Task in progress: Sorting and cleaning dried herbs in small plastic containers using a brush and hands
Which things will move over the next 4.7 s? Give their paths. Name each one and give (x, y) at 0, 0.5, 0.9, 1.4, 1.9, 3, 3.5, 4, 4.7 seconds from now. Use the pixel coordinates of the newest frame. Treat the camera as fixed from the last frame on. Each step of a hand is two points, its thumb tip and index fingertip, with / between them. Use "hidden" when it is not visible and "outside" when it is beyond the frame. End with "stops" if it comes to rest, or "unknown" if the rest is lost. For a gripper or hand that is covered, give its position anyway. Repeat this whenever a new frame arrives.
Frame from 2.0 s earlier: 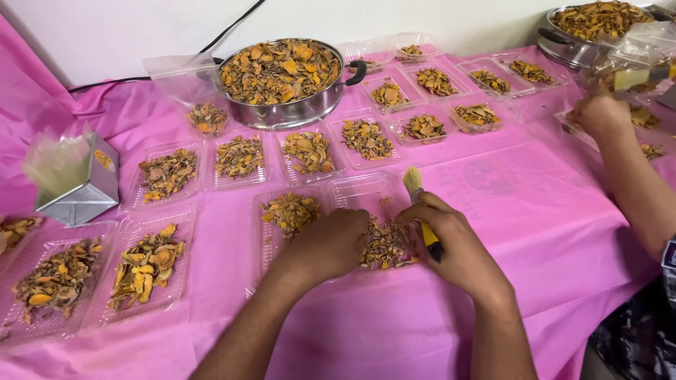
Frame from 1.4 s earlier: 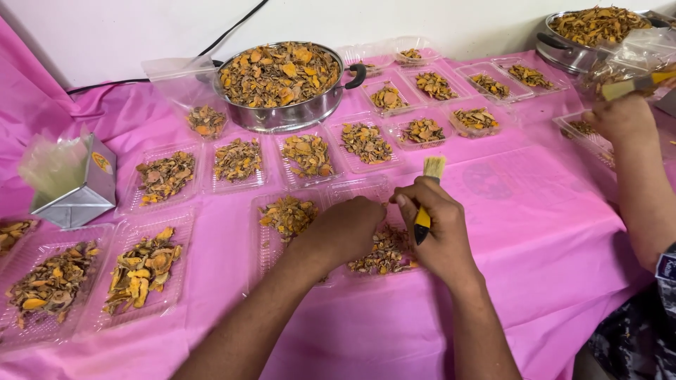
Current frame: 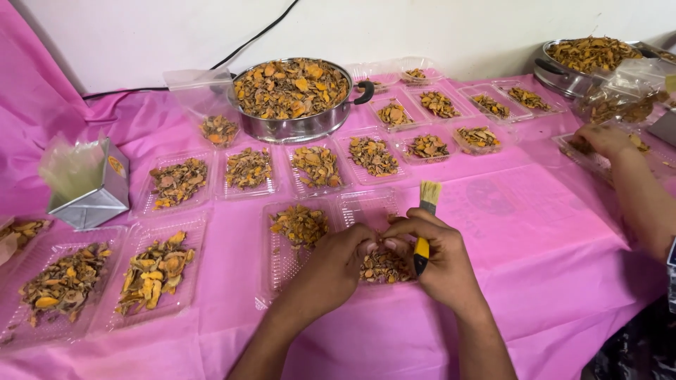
yellow and black paintbrush: (425, 229) (418, 234) (421, 234) (433, 227) (389, 225) (416, 238) (417, 242) (430, 247) (432, 265)
small dried herb slice: hidden hidden hidden hidden hidden (375, 249) (375, 246) (368, 237) (360, 233)
left hand: (373, 242)/(372, 254) (372, 246)/(373, 250) (363, 246)/(370, 248) (362, 241)/(361, 247) (354, 240)/(350, 252) (372, 255)/(365, 263) (371, 258)/(372, 255) (360, 252)/(362, 248) (356, 246)/(355, 253)
right hand: (386, 244)/(384, 240) (379, 246)/(379, 243) (380, 246)/(377, 238) (402, 233)/(401, 240) (402, 253)/(361, 248) (379, 259)/(381, 250) (382, 251)/(379, 242) (432, 250)/(409, 214) (417, 251)/(404, 243)

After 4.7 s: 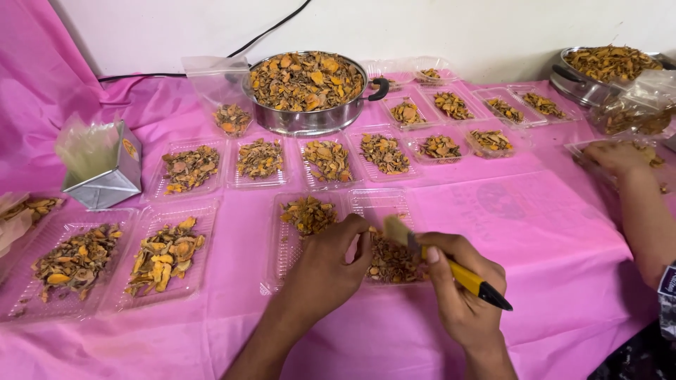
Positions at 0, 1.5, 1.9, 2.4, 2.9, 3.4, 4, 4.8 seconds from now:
yellow and black paintbrush: (446, 265) (445, 276) (435, 235) (404, 235) (432, 225) (435, 237) (423, 240) (430, 279)
small dried herb slice: hidden hidden hidden hidden (380, 232) (391, 233) (380, 242) (358, 222)
left hand: (368, 242)/(367, 249) (368, 236)/(378, 234) (331, 227)/(315, 249) (336, 226)/(326, 242) (372, 239)/(371, 244) (385, 241)/(391, 243) (372, 262)/(370, 259) (350, 234)/(352, 238)
right hand: (432, 249)/(418, 241) (436, 273)/(425, 252) (418, 236)/(407, 233) (385, 268)/(375, 261) (394, 249)/(390, 239) (398, 239)/(395, 234) (383, 249)/(383, 240) (420, 260)/(407, 250)

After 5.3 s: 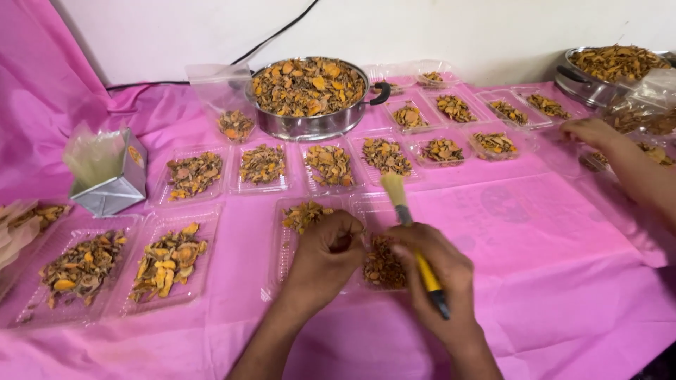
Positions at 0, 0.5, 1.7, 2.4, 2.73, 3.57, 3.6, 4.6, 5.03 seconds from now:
yellow and black paintbrush: (415, 245) (411, 245) (465, 238) (380, 222) (416, 215) (430, 246) (431, 247) (424, 286) (412, 245)
small dried herb slice: hidden hidden hidden hidden (373, 223) (368, 233) (367, 232) (376, 240) (380, 244)
left hand: (361, 246)/(360, 250) (370, 246)/(369, 259) (324, 230)/(319, 238) (321, 217)/(321, 221) (362, 229)/(366, 233) (360, 247)/(356, 251) (359, 246)/(355, 252) (359, 240)/(355, 247) (376, 249)/(377, 253)
right hand: (399, 248)/(386, 237) (387, 244)/(381, 240) (445, 244)/(427, 238) (384, 258)/(365, 247) (379, 228)/(375, 224) (411, 246)/(404, 207) (418, 250)/(413, 205) (427, 277)/(406, 267) (388, 245)/(386, 238)

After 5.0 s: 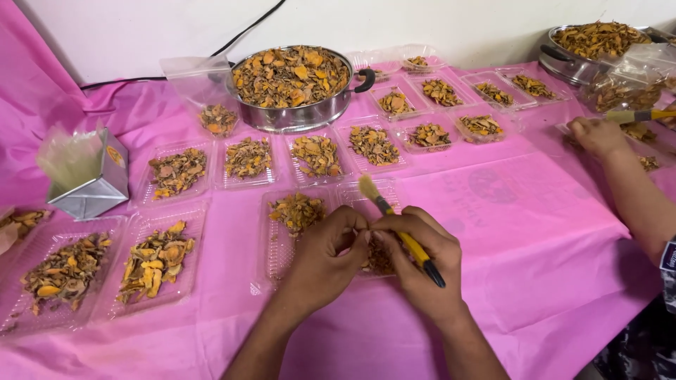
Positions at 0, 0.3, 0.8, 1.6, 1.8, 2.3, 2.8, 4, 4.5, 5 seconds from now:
yellow and black paintbrush: (401, 231) (399, 236) (420, 249) (475, 253) (453, 227) (428, 209) (427, 213) (404, 217) (418, 239) (391, 267)
small dried herb slice: hidden hidden hidden hidden hidden hidden hidden (363, 225) (347, 223) (338, 218)
left hand: (366, 237)/(367, 241) (369, 235)/(377, 240) (358, 238)/(356, 246) (313, 207)/(310, 224) (307, 212)/(308, 233) (327, 218)/(325, 229) (337, 223)/(336, 232) (359, 234)/(363, 235) (339, 239)/(336, 242) (335, 227)/(325, 236)
right hand: (378, 232)/(375, 226) (383, 242)/(378, 237) (408, 250)/(405, 239) (462, 243)/(457, 224) (440, 227)/(420, 220) (415, 245)/(403, 236) (411, 248)/(399, 238) (364, 230)/(362, 227) (416, 225)/(397, 218) (390, 263)/(378, 243)

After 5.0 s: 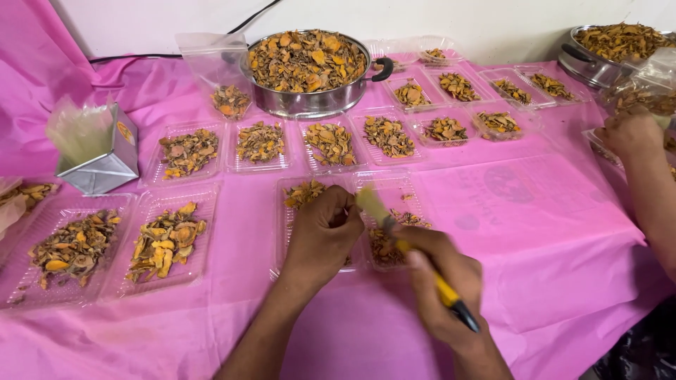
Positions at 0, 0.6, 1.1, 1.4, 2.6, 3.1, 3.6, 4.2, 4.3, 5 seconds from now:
yellow and black paintbrush: (416, 260) (417, 224) (423, 229) (421, 228) (430, 286) (458, 256) (470, 243) (462, 188) (455, 189) (446, 200)
small dried herb slice: (357, 207) (379, 215) (383, 217) (383, 218) (369, 218) hidden hidden hidden hidden hidden
left hand: (353, 216)/(344, 225) (373, 231)/(370, 234) (379, 223)/(386, 228) (379, 222)/(379, 234) (364, 225)/(359, 231) (332, 199)/(332, 213) (310, 246)/(312, 252) (379, 227)/(381, 220) (385, 222)/(385, 219) (400, 232)/(402, 229)
right hand: (416, 255)/(402, 234) (388, 225)/(385, 214) (401, 233)/(392, 220) (397, 234)/(390, 225) (426, 287)/(403, 261) (456, 260)/(441, 230) (465, 244)/(452, 220) (446, 227)/(421, 210) (447, 230)/(420, 214) (417, 234)/(414, 229)

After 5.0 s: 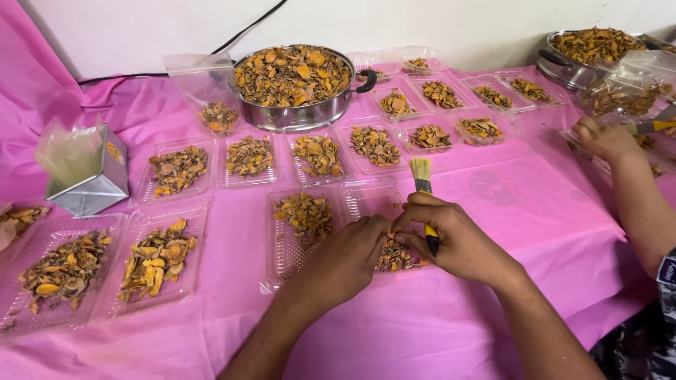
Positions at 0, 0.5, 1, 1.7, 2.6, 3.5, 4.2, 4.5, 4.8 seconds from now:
yellow and black paintbrush: (427, 207) (425, 211) (428, 209) (424, 258) (425, 257) (407, 240) (438, 271) (442, 281) (448, 249)
small dried herb slice: (391, 233) (387, 236) (387, 234) (358, 211) (356, 212) (375, 237) (356, 233) (356, 230) hidden
left hand: (383, 240)/(387, 236) (381, 246)/(384, 244) (382, 245)/(387, 239) (347, 219)/(359, 219) (345, 220)/(349, 229) (371, 241)/(375, 248) (351, 241)/(351, 242) (349, 238)/(348, 242) (314, 225)/(319, 225)
right hand: (401, 241)/(398, 236) (393, 243)/(388, 234) (390, 242)/(386, 232) (430, 262)/(405, 244) (440, 256)/(411, 244) (388, 242)/(383, 237) (434, 270)/(427, 246) (433, 274)/(423, 252) (438, 238)/(430, 222)

